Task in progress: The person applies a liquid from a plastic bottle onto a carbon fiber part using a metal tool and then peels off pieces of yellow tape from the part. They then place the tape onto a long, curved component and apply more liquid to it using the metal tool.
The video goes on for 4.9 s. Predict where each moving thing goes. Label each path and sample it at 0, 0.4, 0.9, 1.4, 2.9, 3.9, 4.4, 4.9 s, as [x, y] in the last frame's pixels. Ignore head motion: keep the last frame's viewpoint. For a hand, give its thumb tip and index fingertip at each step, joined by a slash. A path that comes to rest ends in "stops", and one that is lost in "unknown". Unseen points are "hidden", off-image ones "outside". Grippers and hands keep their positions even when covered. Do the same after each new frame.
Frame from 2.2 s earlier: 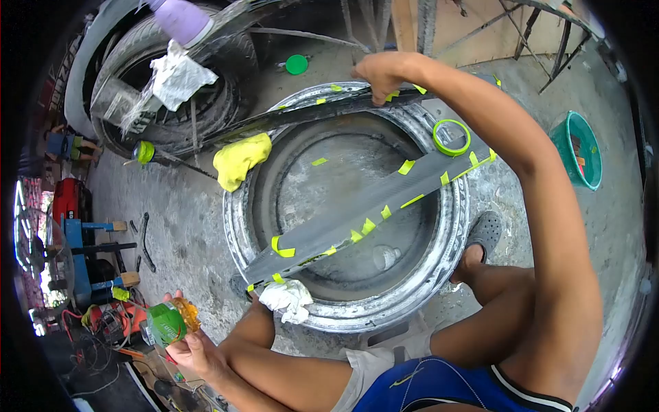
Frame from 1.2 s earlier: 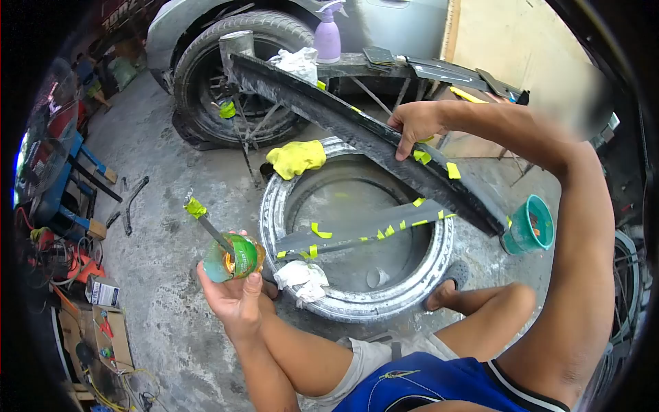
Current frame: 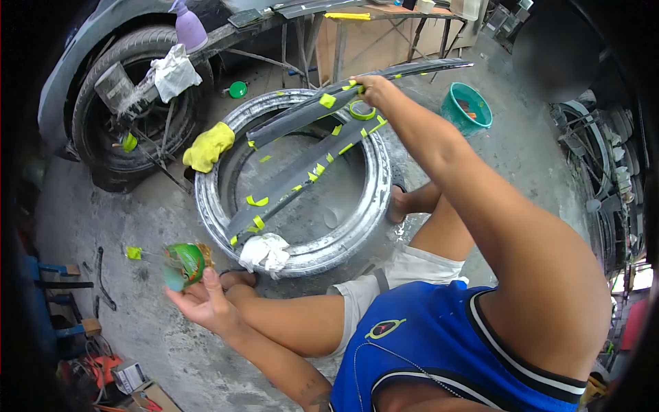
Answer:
cut plastic bottle with green label: [186, 265] [182, 237] [172, 204] [167, 219] [165, 220] [196, 253] [201, 276] [197, 273]
flat metal tool with taped handle: [150, 255] [148, 229] [141, 194] [136, 211] [133, 212] [165, 237] [169, 263] [165, 259]
long black carbon fiber trim: [348, 91] [299, 71] [285, 49] [286, 62] [300, 78] [331, 87] stops
left hand: [205, 266]/[176, 261] [202, 233]/[171, 232] [192, 196]/[159, 202] [189, 214]/[157, 218] [185, 220]/[160, 218] [213, 258]/[187, 244] [219, 280]/[191, 267] [218, 273]/[181, 265]
right hand: [347, 71]/[350, 75] [307, 105]/[309, 100] [286, 81]/[285, 80] [286, 99]/[286, 101] [283, 81]/[291, 89] [340, 134]/[330, 118] [341, 160]/[313, 133] [339, 159]/[313, 139]

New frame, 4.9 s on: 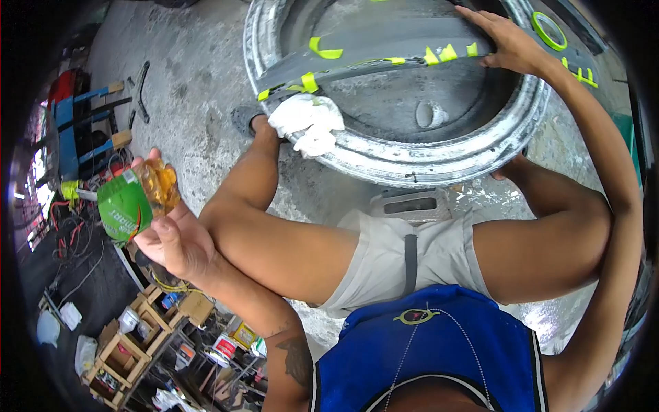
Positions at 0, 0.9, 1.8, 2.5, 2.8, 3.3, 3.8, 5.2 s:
cut plastic bottle with green label: [136, 200] [137, 204] [130, 215] [131, 182] [134, 163] [131, 176] [141, 180] outside
flat metal tool with taped handle: [88, 195] [88, 199] [86, 205] [81, 171] [80, 150] [80, 167] [85, 172] outside
long gray carbon fiber trim with yellow tape tabs: [412, 43] [426, 41] [426, 41] [472, 37] [459, 37] [444, 39] [449, 53] [483, 75]
left hand: [157, 213]/[128, 172] [155, 220]/[132, 176] [198, 203]/[189, 182] [341, 117]/[339, 100] [140, 187]/[138, 136] [145, 193]/[138, 149] [159, 203]/[142, 160] [426, 2]/outside
right hand: [486, 61]/[461, 9] [360, 69]/[327, 45] outside [596, 69]/[598, 56] [588, 81]/[598, 55] [592, 81]/[590, 48] [599, 102]/[590, 67] [605, 150]/[610, 149]

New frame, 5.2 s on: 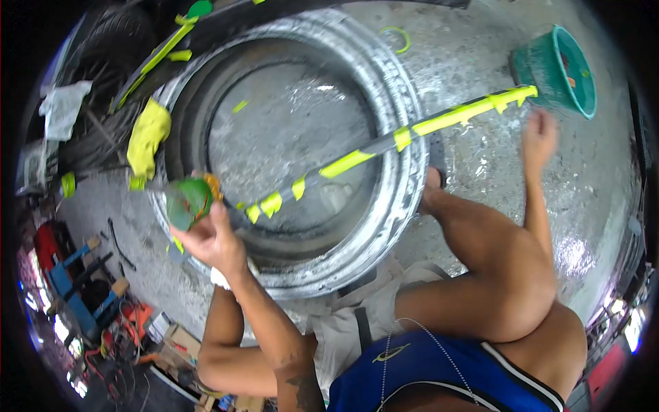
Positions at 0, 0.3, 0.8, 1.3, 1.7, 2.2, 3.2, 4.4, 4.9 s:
cut plastic bottle with green label: [193, 200] [198, 203] [194, 206] [197, 209] [194, 216] [194, 210] [201, 220] stops
flat metal tool with taped handle: [157, 187] [166, 193] [158, 196] [173, 195] [165, 201] [170, 197] [185, 202] [173, 197] hidden
roll of yellow-green tape: [394, 40] [394, 40] [477, 88] [394, 66] [331, 49] [307, 109] [286, 102] hidden hidden
left hand: [215, 198]/[184, 191] [221, 199]/[180, 197] [219, 201]/[183, 201] [222, 210]/[184, 208] [220, 218]/[182, 215] [219, 213]/[183, 213] [224, 226]/[185, 212] [225, 222]/[184, 214] [224, 226]/[183, 220]
right hand: [531, 113]/[537, 105] [408, 56]/[403, 46] [480, 101]/[482, 95] [436, 77]/[419, 64] [373, 46]/[345, 37] [440, 107]/[392, 87] [289, 107]/[287, 94] unknown

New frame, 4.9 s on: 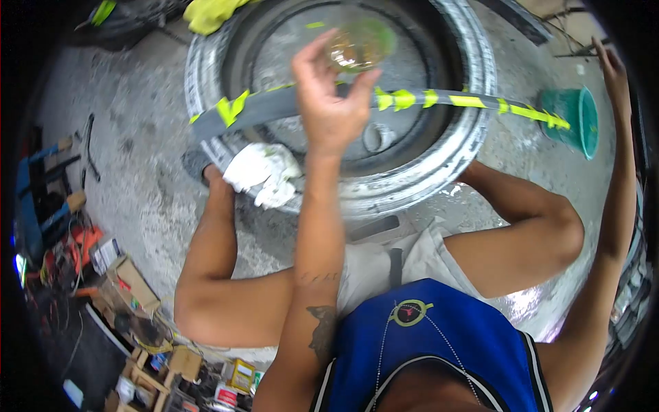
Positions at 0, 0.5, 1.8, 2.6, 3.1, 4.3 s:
cut plastic bottle with green label: [359, 46] hidden [354, 48] [361, 56] [368, 65] [377, 64]
flat metal tool with taped handle: hidden hidden [463, 123] [444, 49] [402, 43] [466, 75]

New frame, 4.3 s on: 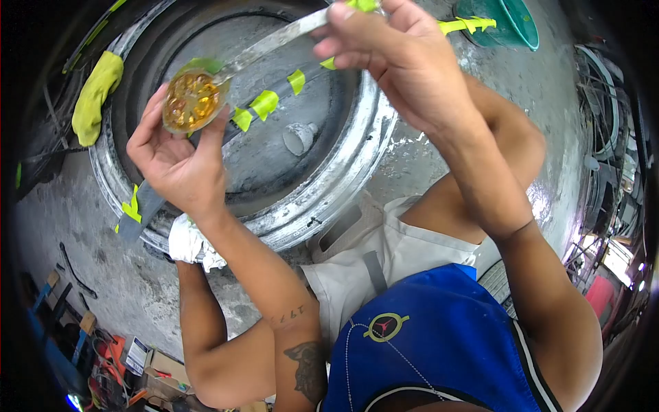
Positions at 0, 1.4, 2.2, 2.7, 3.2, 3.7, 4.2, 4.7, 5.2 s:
cut plastic bottle with green label: [196, 98] hidden [176, 84] [176, 85] [176, 86] [177, 87] [169, 92] [168, 93] [168, 98]
flat metal tool with taped handle: [288, 36] [357, 82] [359, 80] [362, 80] [372, 78] [368, 80] [411, 73] [415, 64] [427, 58]
right hand: [341, 13]/[334, 10] [381, 98]/[387, 90] [384, 99]/[388, 92] [385, 99]/[388, 93] [395, 98]/[399, 91] [391, 99]/[395, 93] [429, 88]/[436, 85] [429, 79]/[437, 77] [440, 74]/[448, 74]

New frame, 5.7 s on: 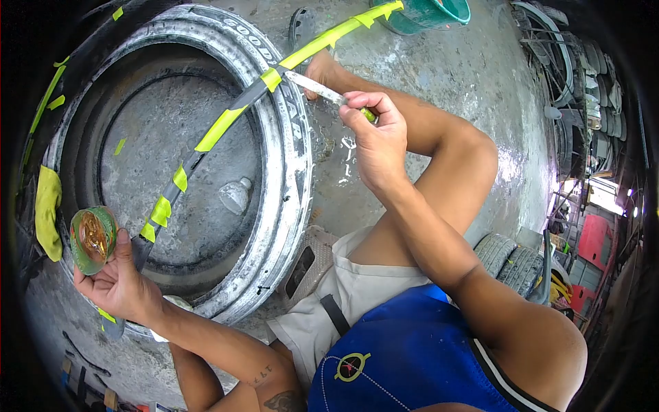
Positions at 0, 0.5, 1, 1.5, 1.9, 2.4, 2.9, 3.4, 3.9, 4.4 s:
cut plastic bottle with green label: [94, 239] [94, 240] [102, 233] [96, 249] [89, 255] [87, 255] [87, 257] [87, 260] [86, 258] [87, 254]
flat metal tool with taped handle: [323, 92] [327, 91] [294, 107] [58, 278] [81, 237] [80, 240] [83, 243] [83, 246] [80, 243] [81, 239]
left hand: [119, 231]/[86, 242] [120, 232]/[86, 244] [127, 232]/[84, 245] [122, 245]/[84, 253] [116, 253]/[83, 259] [114, 253]/[81, 263] [114, 254]/[80, 265] [113, 256]/[80, 265] [111, 254]/[79, 263] [114, 251]/[81, 263]
right hand: [343, 106]/[351, 102] [346, 107]/[353, 103] [352, 108]/[347, 95] [74, 287]/[38, 281] unknown

